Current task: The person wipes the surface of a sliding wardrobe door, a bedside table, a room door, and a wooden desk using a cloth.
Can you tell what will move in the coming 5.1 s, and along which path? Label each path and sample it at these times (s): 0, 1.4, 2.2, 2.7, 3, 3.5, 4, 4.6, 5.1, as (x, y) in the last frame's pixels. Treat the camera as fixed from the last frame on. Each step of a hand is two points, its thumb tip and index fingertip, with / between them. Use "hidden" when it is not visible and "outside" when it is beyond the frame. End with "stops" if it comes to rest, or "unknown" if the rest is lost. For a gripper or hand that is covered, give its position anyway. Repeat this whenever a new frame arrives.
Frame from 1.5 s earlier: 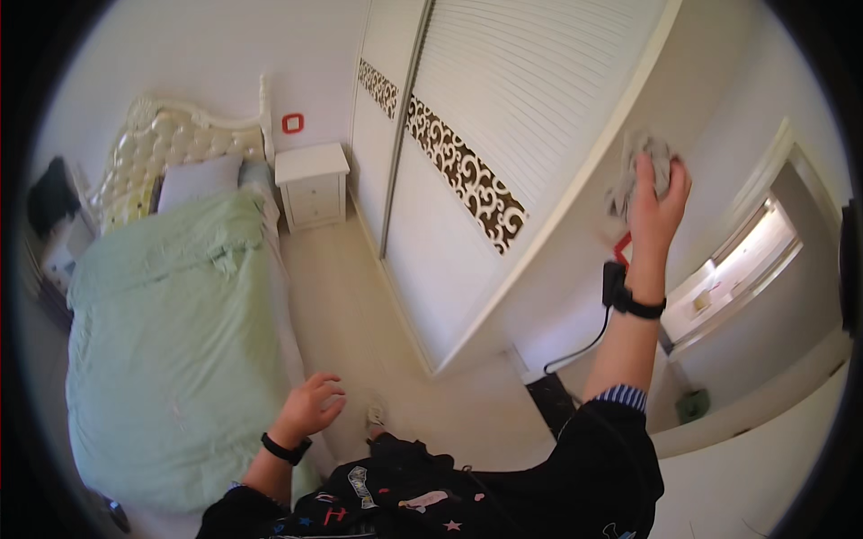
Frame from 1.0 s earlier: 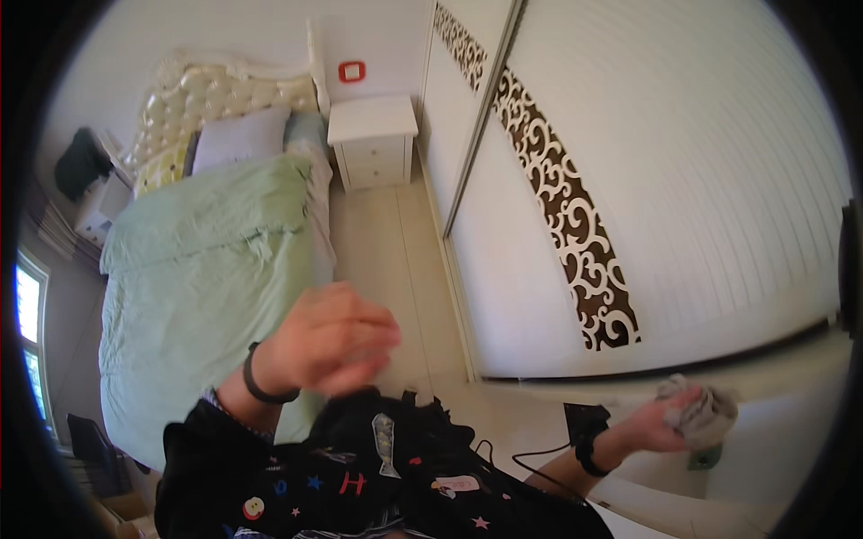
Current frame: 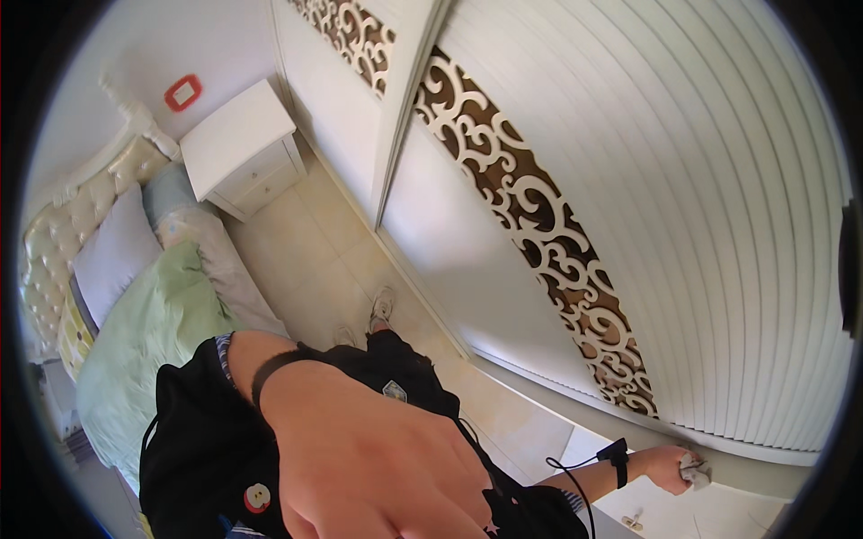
grey cleaning cloth: (694, 470) (564, 23) (684, 373) (722, 426) (756, 112) (661, 11) (747, 442) (794, 268) outside
left hand: outside (430, 172)/(452, 152) (459, 121)/(446, 115) (453, 129)/(439, 124) (438, 156)/(443, 138) (452, 162)/(452, 142) (470, 150)/(452, 143) (475, 170)/(461, 155) (422, 200)/(434, 179)
right hand: (701, 454)/(693, 475) (525, 28)/(556, 20) (675, 371)/(695, 383) (728, 408)/(726, 418) (737, 103)/(757, 105) (623, 17)/(641, 8) (753, 439)/(756, 453) (796, 258)/(814, 275) outside

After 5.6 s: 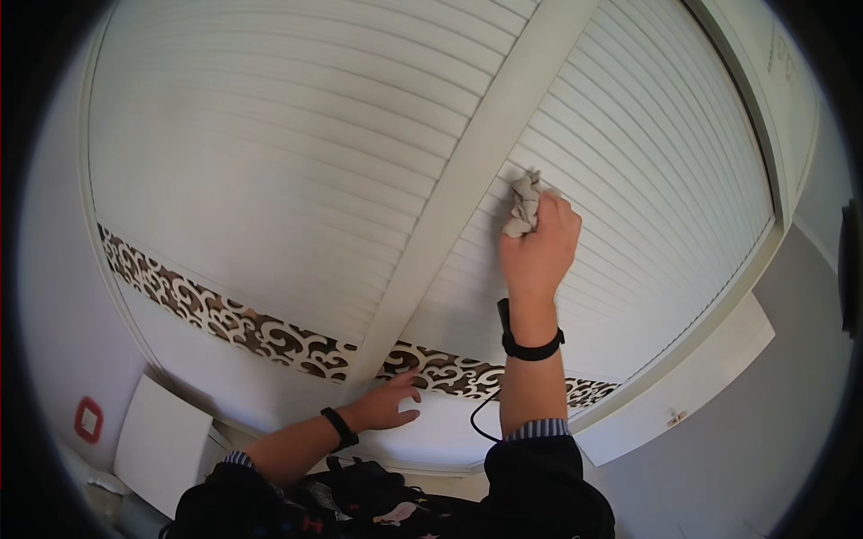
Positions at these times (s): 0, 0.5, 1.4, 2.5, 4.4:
grey cleaning cloth: (523, 203) (546, 212) (576, 248) (631, 288) hidden
left hand: (416, 417)/(415, 405) (421, 328)/(435, 304) (405, 319)/(429, 300) (466, 361)/(487, 324) (642, 451)/(636, 464)
right hand: (525, 213)/(532, 194) (545, 220)/(555, 204) (575, 250)/(582, 238) (626, 276)/(635, 271) unknown

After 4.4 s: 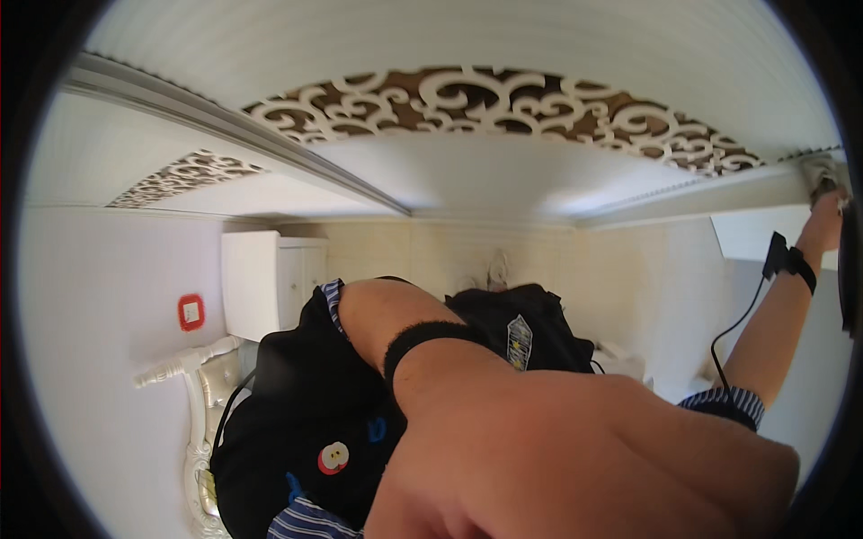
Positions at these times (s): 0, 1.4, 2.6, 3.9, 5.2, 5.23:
grey cleaning cloth: hidden (676, 213) hidden hidden (234, 245) (249, 248)
left hand: outside (776, 181)/(800, 154) (805, 193)/(829, 182) (277, 348)/(251, 341) (284, 351)/(291, 355) (278, 348)/(284, 353)

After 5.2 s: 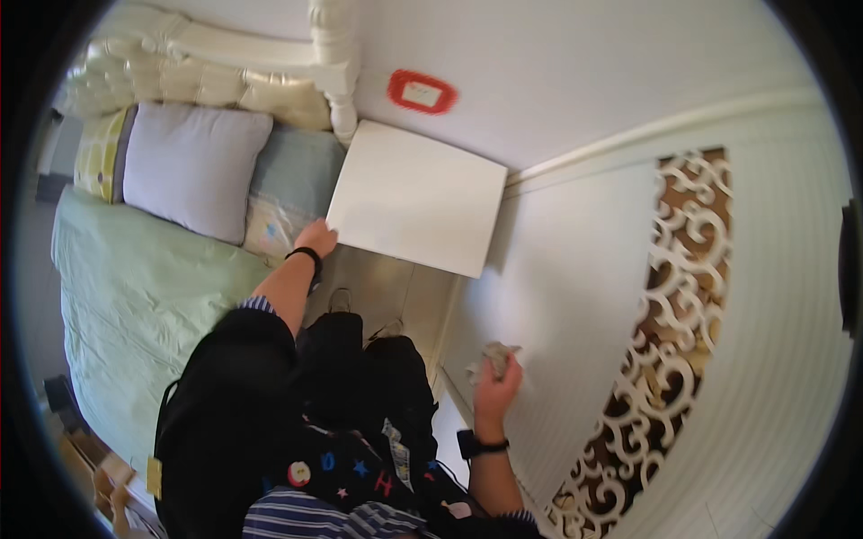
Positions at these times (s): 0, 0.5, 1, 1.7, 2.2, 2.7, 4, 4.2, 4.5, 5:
grey cleaning cloth: (496, 358) (375, 225) (419, 238) (443, 203) (376, 234) (361, 172) (368, 143) (389, 131) (434, 154) (470, 177)
left hand: (333, 232)/(323, 230) (338, 209)/(326, 212) (386, 246)/(387, 212) (333, 226)/(320, 213) (347, 250)/(333, 210) stops
right hand: (492, 367)/(513, 357) (369, 232)/(380, 220) (417, 241)/(427, 240) (438, 184)/(452, 188) (374, 229)/(384, 222) (355, 168)/(370, 164) (371, 155)/(367, 138) (379, 126)/(380, 114) (433, 151)/(434, 137) (459, 163)/(466, 160)

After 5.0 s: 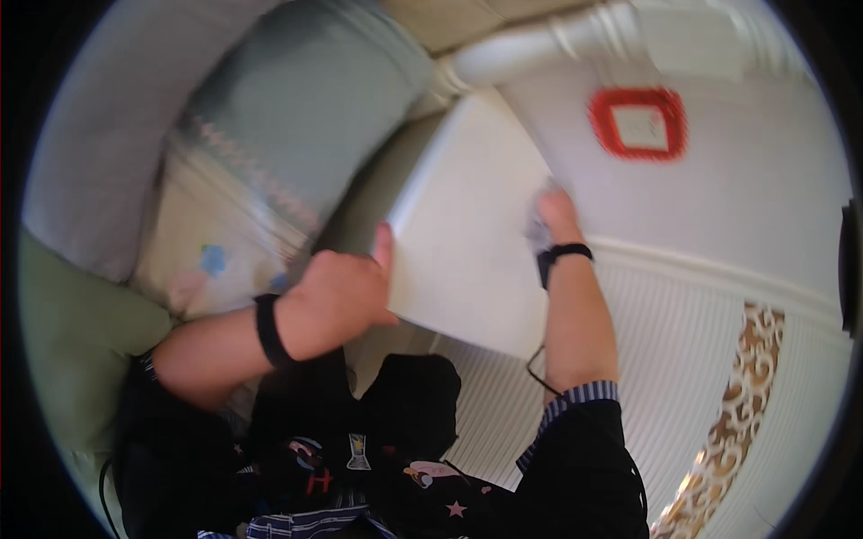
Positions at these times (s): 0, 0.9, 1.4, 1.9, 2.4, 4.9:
grey cleaning cloth: (541, 220) (579, 251) (522, 324) (571, 225) (549, 242) (543, 307)
left hand: (384, 324)/(372, 231) (385, 324)/(377, 221) (406, 229)/(356, 194) (396, 205)/(348, 206) (384, 203)/(342, 201) unknown
right hand: (537, 197)/(537, 194) (572, 244)/(575, 244) (512, 331)/(522, 322) (570, 230)/(569, 227) (550, 244)/(554, 242) (532, 309)/(535, 305)

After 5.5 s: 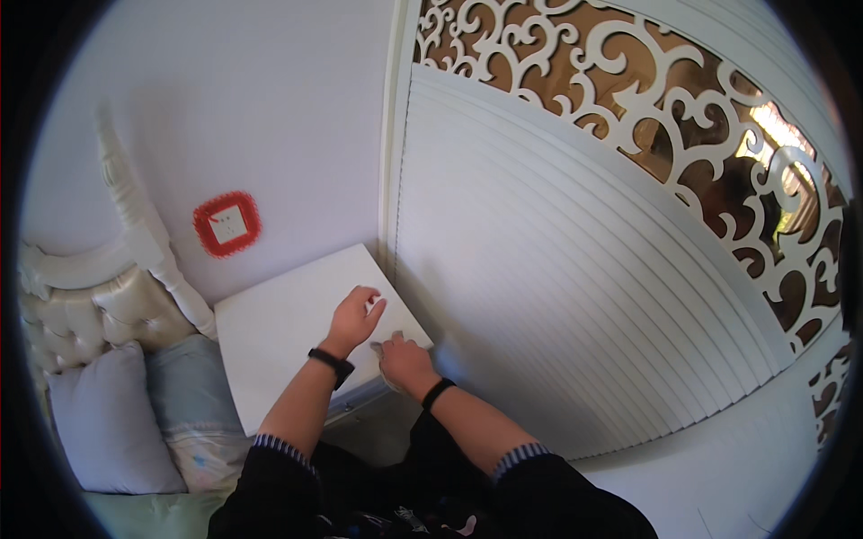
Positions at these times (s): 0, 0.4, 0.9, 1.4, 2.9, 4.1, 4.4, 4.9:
grey cleaning cloth: (382, 352) (569, 265) (505, 208) (508, 214) (476, 187) (493, 221) (474, 204) (476, 207)
left hand: (383, 304)/(377, 299) (463, 334)/(458, 295) (458, 339)/(459, 300) (464, 349)/(458, 305) (460, 344)/(461, 305) stops
right hand: (389, 356)/(394, 352) (567, 296)/(565, 272) (516, 225)/(516, 213) (517, 231)/(513, 215) (489, 202)/(483, 190) (500, 235)/(492, 219) (487, 219)/(480, 203) (491, 223)/(482, 206)

